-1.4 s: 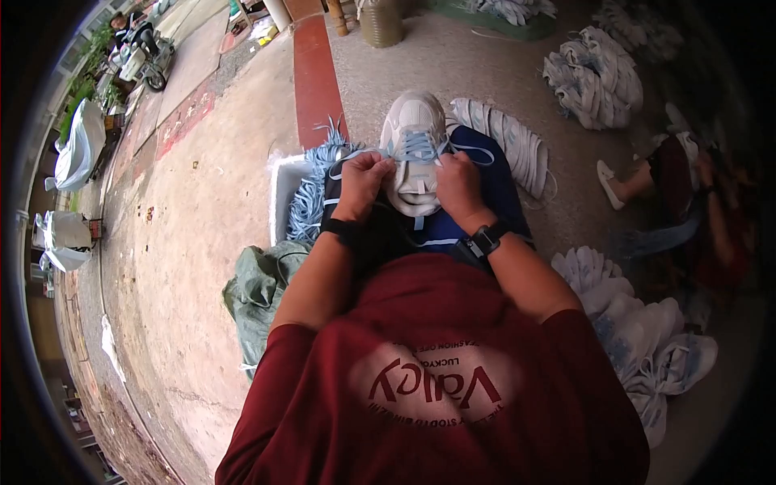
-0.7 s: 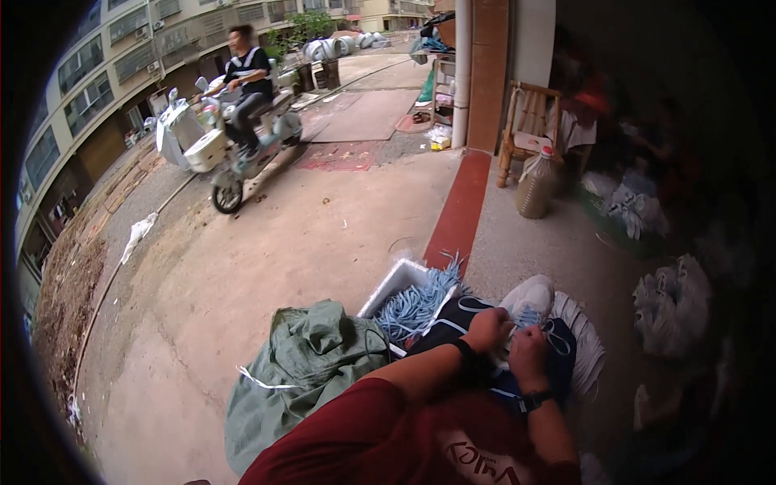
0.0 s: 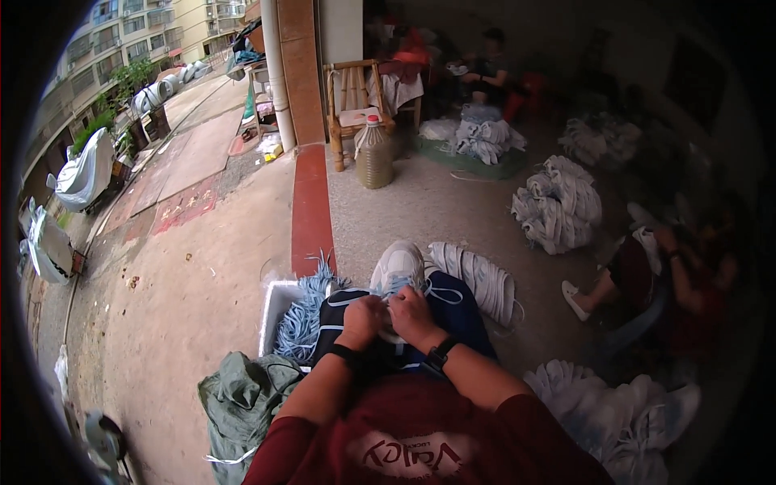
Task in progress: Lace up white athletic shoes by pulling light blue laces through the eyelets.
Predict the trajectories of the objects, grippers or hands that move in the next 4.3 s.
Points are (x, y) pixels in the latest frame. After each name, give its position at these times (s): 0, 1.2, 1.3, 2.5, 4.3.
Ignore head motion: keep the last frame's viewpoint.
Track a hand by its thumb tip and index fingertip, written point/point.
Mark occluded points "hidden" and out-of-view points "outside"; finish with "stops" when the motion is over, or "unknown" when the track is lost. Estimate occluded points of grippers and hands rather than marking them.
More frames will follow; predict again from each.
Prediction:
left hand: (383, 305)/(381, 304) (336, 316)/(337, 315) (316, 318)/(317, 318) (295, 354)/(297, 353) (376, 307)/(375, 313)
right hand: (391, 308)/(392, 307) (490, 300)/(492, 310) (491, 302)/(494, 311) (507, 326)/(510, 327) (409, 312)/(409, 310)

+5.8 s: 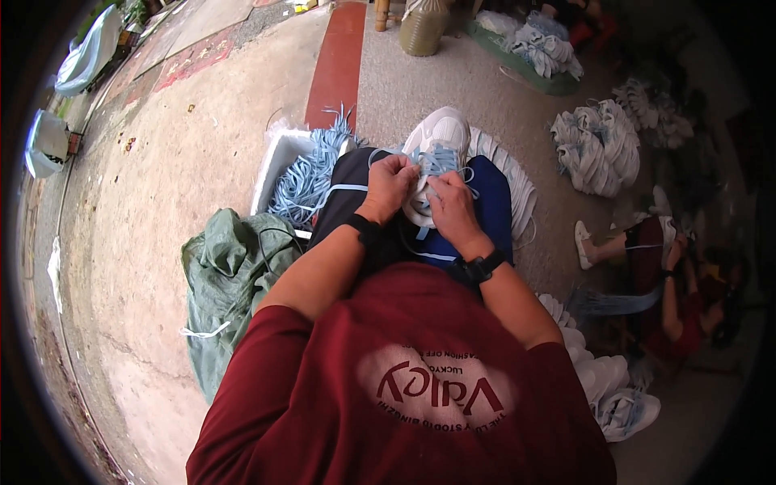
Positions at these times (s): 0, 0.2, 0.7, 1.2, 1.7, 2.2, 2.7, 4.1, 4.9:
white athletic shoe upper: (434, 164) (433, 165) (434, 160) (436, 163) (436, 162) (515, 149) (512, 128) hidden hidden
light blue shoelace: (439, 161) (436, 163) (434, 159) (438, 165) (446, 154) (487, 138) (532, 121) hidden hidden
white athletic shoe upper: hidden hidden hidden hidden hidden (435, 157) (335, 105) (433, 161) (437, 166)
light blue shoelace: (424, 255) (424, 255) (424, 255) (424, 255) (424, 255) (424, 255) (424, 255) (424, 255) (410, 242)
left hand: (418, 167)/(415, 174) (414, 171)/(408, 177) (424, 184)/(419, 182) (410, 181)/(405, 161) (412, 158)/(408, 151) (426, 206)/(429, 199) (237, 152)/(241, 152) (442, 171)/(437, 149) (398, 221)/(397, 212)
right hand: (432, 195)/(429, 183) (432, 196)/(428, 183) (433, 190)/(429, 180) (429, 241)/(428, 240) (428, 215)/(436, 202) (530, 176)/(533, 156) (505, 154)/(510, 140) (437, 168)/(459, 145) (454, 199)/(464, 193)

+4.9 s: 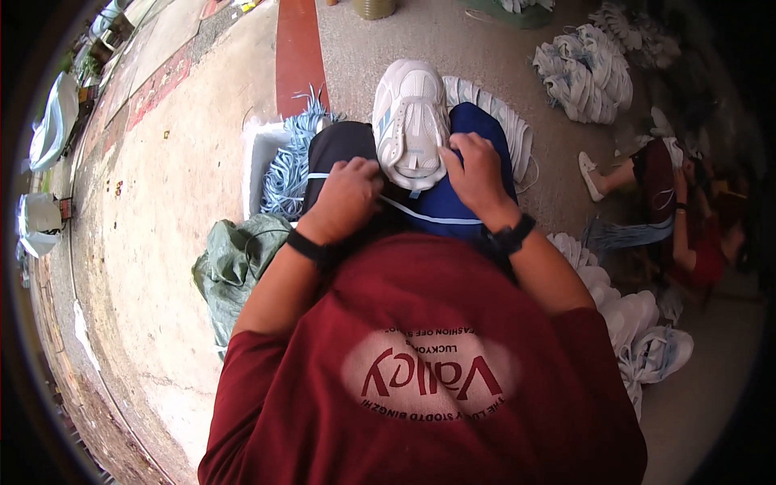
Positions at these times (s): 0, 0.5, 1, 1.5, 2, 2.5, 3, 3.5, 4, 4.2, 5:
light blue shoelace: (403, 210) (367, 161) (377, 152) (411, 120) (410, 112) (404, 113) (405, 114) (409, 112) (414, 112) (420, 110) (413, 110)
left hand: (382, 192)/(378, 183) (285, 167)/(287, 168) (213, 217)/(217, 220) (423, 125)/(423, 120) (402, 117)/(403, 125) (394, 117)/(395, 123) (393, 120)/(389, 125) (400, 115)/(398, 122) (401, 118)/(399, 121) (410, 117)/(408, 116) (408, 116)/(403, 114)
right hand: (436, 154)/(446, 146) (447, 165)/(445, 174) (486, 122)/(485, 128) (408, 133)/(411, 138) (416, 116)/(426, 118) (420, 117)/(421, 118) (423, 118)/(423, 117) (423, 120)/(425, 118) (422, 118)/(434, 120) (426, 116)/(437, 117) (425, 118)/(422, 114)

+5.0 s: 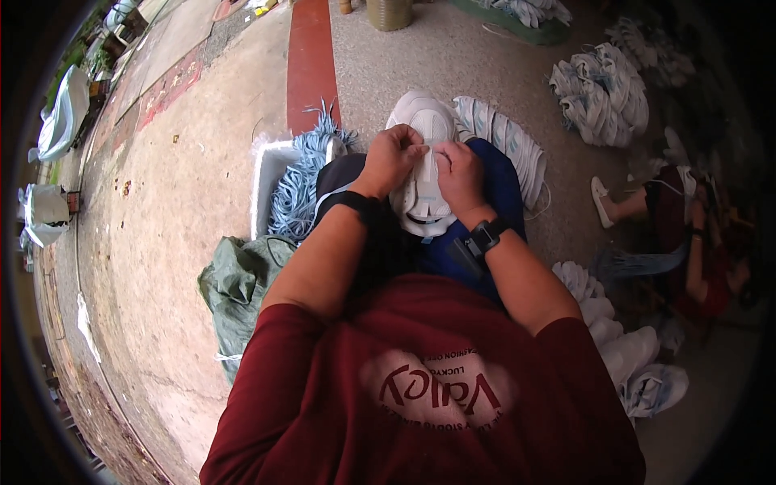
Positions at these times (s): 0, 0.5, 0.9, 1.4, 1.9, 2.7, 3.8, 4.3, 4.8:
light blue shoelace: (429, 148) (408, 150) (402, 151) (427, 150) (424, 167) (425, 149) (427, 146) (424, 150) (419, 148)
left hand: (423, 150)/(418, 148) (341, 156)/(340, 144) (289, 169)/(287, 159) (200, 184)/(203, 184) (139, 257)/(143, 261) (376, 181)/(383, 187) (420, 167)/(426, 152) (426, 174)/(431, 163) (430, 171)/(433, 160)
right hand: (441, 155)/(438, 150) (466, 158)/(461, 150) (458, 149)/(457, 150) (680, 213)/(682, 208) (712, 276)/(713, 281) (472, 150)/(470, 150) (438, 140)/(449, 145) (439, 139)/(448, 145) (442, 152)/(443, 151)

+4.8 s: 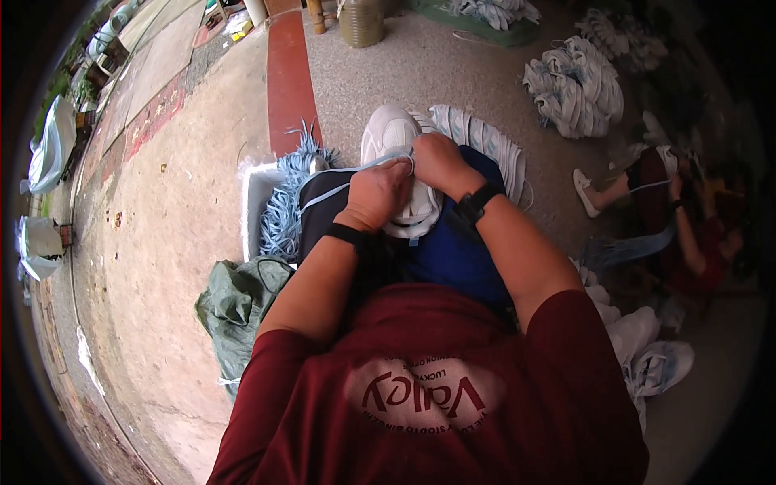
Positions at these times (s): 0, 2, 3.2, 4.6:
light blue shoelace: (395, 158) (379, 182) (383, 152) (329, 177)
left hand: (407, 179)/(409, 168) (388, 213)/(384, 206) (384, 158)/(380, 158) (404, 171)/(396, 163)
right hand: (418, 160)/(420, 158) (374, 203)/(376, 203) (402, 171)/(398, 153) (403, 157)/(396, 148)

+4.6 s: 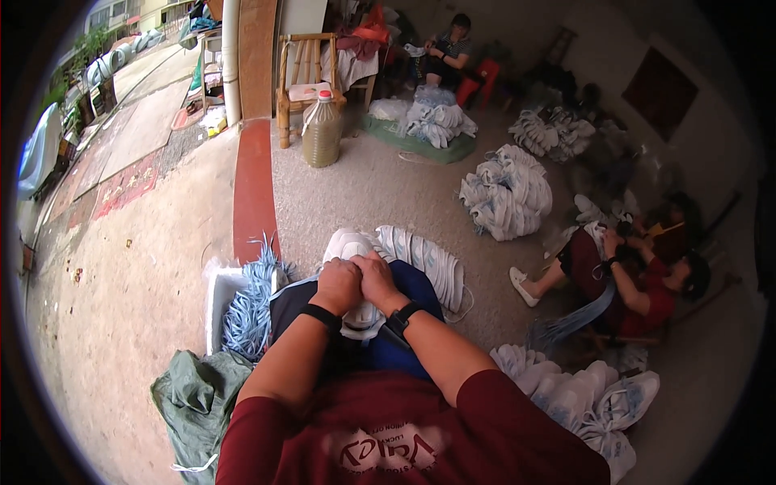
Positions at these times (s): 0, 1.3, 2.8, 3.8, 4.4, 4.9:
light blue shoelace: (295, 285) (336, 272) (369, 287) (355, 284) (354, 284) (358, 278)
left hand: (357, 283)/(351, 276) (333, 284)/(338, 281) (378, 330)/(383, 324) (358, 296)/(360, 289) (356, 308)/(359, 300) (365, 318)/(367, 301)
right hand: (357, 271)/(351, 263) (341, 289)/(345, 289) (419, 275)/(414, 270) (363, 296)/(363, 308) (365, 306)/(364, 317) (384, 245)/(382, 252)

